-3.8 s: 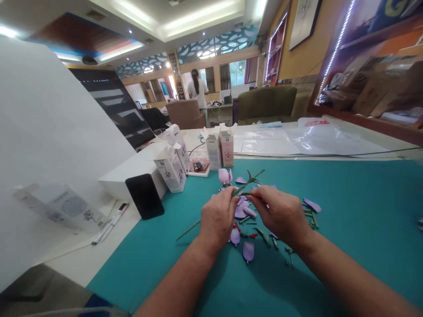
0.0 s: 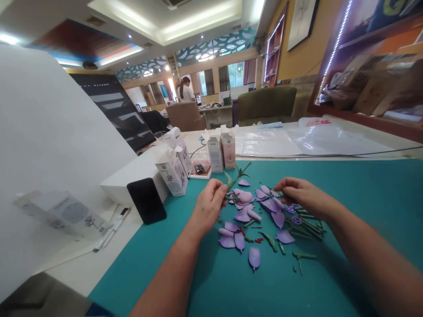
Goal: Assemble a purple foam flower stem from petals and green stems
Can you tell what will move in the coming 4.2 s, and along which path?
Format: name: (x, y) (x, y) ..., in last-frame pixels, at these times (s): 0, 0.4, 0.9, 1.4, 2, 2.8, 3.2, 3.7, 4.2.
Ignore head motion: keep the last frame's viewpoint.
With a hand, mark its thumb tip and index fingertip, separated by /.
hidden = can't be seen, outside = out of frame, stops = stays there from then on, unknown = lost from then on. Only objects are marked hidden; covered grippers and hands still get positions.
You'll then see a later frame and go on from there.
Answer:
long green stem with purple bud: (226, 191) (226, 192) (230, 195) (232, 196) (234, 196) (238, 194) stops
small green stem piece: (273, 189) (267, 186) (249, 197) stops
left hand: (226, 185)/(224, 194) (230, 194)/(227, 194) (233, 197)/(235, 199) (236, 198)/(238, 201) (237, 200)/(239, 205) (242, 197)/(241, 200) stops
right hand: (280, 191)/(275, 191) (266, 190)/(271, 192) (254, 198)/(254, 202) (253, 201)/(256, 206) (253, 200)/(256, 208) (255, 198)/(259, 207) (256, 198)/(259, 207) (257, 197)/(257, 205) (252, 201)/(252, 205)

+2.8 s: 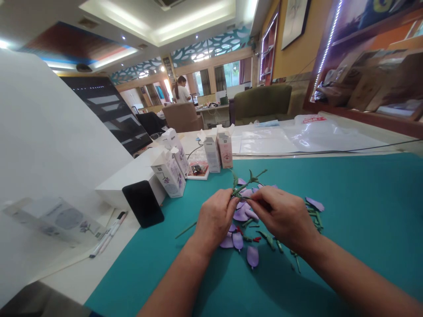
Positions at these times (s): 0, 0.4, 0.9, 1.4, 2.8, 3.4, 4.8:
long green stem with purple bud: (233, 195) (233, 194) (234, 195) (234, 193) (236, 200) (236, 202) (227, 205)
left hand: (237, 198)/(238, 200) (237, 199)/(237, 202) (238, 199)/(239, 204) (236, 197)/(237, 202) (241, 209)/(243, 212) (234, 211)/(241, 201) (229, 209)/(230, 206)
right hand: (250, 198)/(254, 207) (251, 198)/(255, 207) (252, 197)/(253, 205) (247, 201)/(248, 205) (274, 169)/(265, 175) (264, 177)/(266, 181) (255, 193)/(254, 195)

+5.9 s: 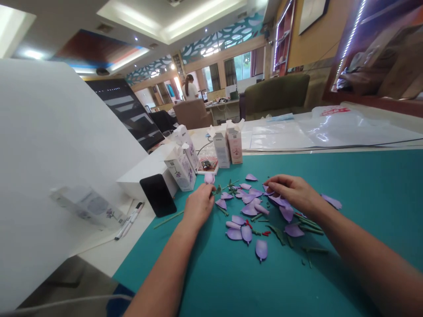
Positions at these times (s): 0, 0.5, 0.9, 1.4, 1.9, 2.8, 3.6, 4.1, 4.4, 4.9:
long green stem with purple bud: (202, 199) (183, 209) (180, 214) stops
round purple flower base: hidden hidden hidden (302, 204) (301, 202) (268, 202) (266, 200) (267, 195) stops
left hand: (211, 197)/(215, 193) (197, 201)/(199, 200) (196, 206)/(197, 205) (189, 206)/(192, 200) (264, 195)/(265, 192) (270, 197)/(268, 201) (268, 202)/(268, 193) (265, 194)/(264, 194) (266, 194)/(264, 192) (267, 193)/(268, 191)
right hand: (267, 185)/(264, 188) (269, 184)/(266, 186) (280, 175)/(276, 178) (303, 169)/(296, 170) (302, 204)/(299, 201) (300, 203)/(294, 202) (281, 192)/(281, 192) (270, 197)/(272, 198) stops

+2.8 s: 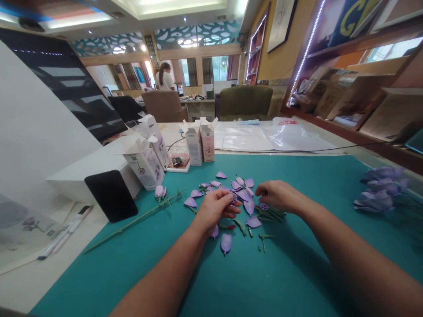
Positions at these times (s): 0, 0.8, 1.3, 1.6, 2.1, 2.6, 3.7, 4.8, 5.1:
round purple flower base: (234, 199) (233, 197) (233, 192) (232, 192) (233, 191) (233, 190) (234, 190) (232, 190) (226, 189)
left hand: (236, 194)/(234, 198) (234, 198)/(234, 191) (232, 191)/(231, 191) (233, 191)/(231, 190) (234, 190)/(234, 189) (238, 196)/(234, 188) (236, 195)/(236, 189) (237, 194)/(233, 190) (232, 189)/(227, 189)
right hand: (260, 199)/(255, 198) (246, 189)/(246, 189) (236, 194)/(238, 195) (234, 195)/(235, 197) (235, 193)/(237, 196) (237, 192)/(238, 195) (237, 192)/(239, 196) (234, 192)/(235, 192) (241, 186)/(240, 188)

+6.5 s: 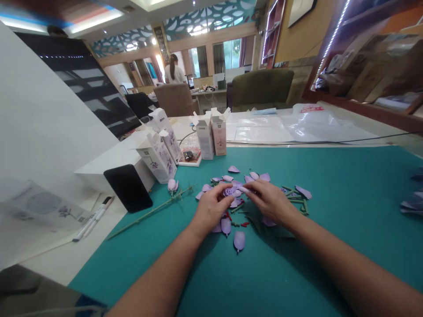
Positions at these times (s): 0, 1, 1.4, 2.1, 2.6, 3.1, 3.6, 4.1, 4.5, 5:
round purple flower base: (229, 192) (233, 197) (233, 199) (214, 182) (217, 183) (223, 187) (228, 189) stops
pale purple flower core: (243, 189) (238, 194) (238, 196) (215, 173) (217, 174) (225, 180) (230, 181) (230, 184) stops
purple petal: (239, 240) (239, 240) (239, 240) (239, 240) (235, 238) (247, 201) (243, 194) (238, 190) stops
left hand: (234, 198)/(234, 187) (235, 202)/(240, 191) (235, 203)/(242, 193) (222, 184)/(219, 175) (225, 185)/(223, 177) (230, 190)/(229, 181) (232, 191)/(233, 183) (232, 191)/(233, 183) (232, 192)/(234, 183) (234, 194)/(236, 185)
right hand: (245, 192)/(242, 191) (241, 195)/(238, 195) (241, 196)/(236, 196) (241, 214)/(237, 219) (243, 236)/(239, 242) (243, 202)/(248, 207) (245, 194)/(239, 197) (243, 197)/(235, 195) stops

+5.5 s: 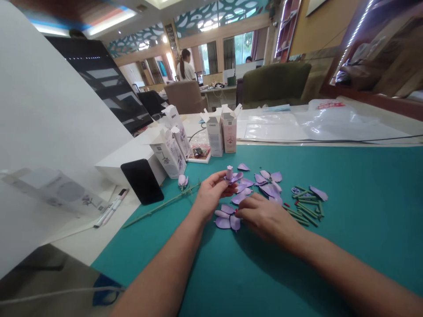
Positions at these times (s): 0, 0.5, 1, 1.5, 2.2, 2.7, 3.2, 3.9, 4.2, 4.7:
round purple flower base: (229, 180) (233, 182) (236, 184) (242, 191) (243, 190) (245, 193) (245, 194) (242, 189) (239, 186) (221, 176)
pale purple flower core: (229, 172) (233, 178) (238, 184) (248, 196) (248, 197) (250, 199) (251, 201) (251, 190) (250, 187) (225, 167)
purple petal: (237, 177) (240, 185) (244, 192) (253, 205) (251, 207) (254, 206) (254, 207) (247, 195) (246, 193) (228, 176)
purple petal: (235, 222) (235, 219) (257, 191) (261, 187) (256, 190) (255, 190) (254, 192) (249, 183) (245, 183) (215, 173)
left hand: (233, 180)/(233, 174) (237, 184)/(238, 177) (241, 189)/(243, 180) (242, 196)/(248, 185) (242, 196)/(249, 184) (242, 197)/(250, 188) (243, 199)/(252, 190) (239, 193)/(246, 181) (238, 189)/(243, 179) (227, 175)/(226, 169)
right hand: (242, 215)/(238, 221) (238, 219)/(239, 223) (256, 195)/(256, 196) (258, 189)/(260, 190) (262, 192)/(265, 197) (262, 192)/(265, 199) (261, 192)/(263, 201) (255, 188)/(255, 188) (253, 185)/(252, 187) (235, 210)/(227, 211)

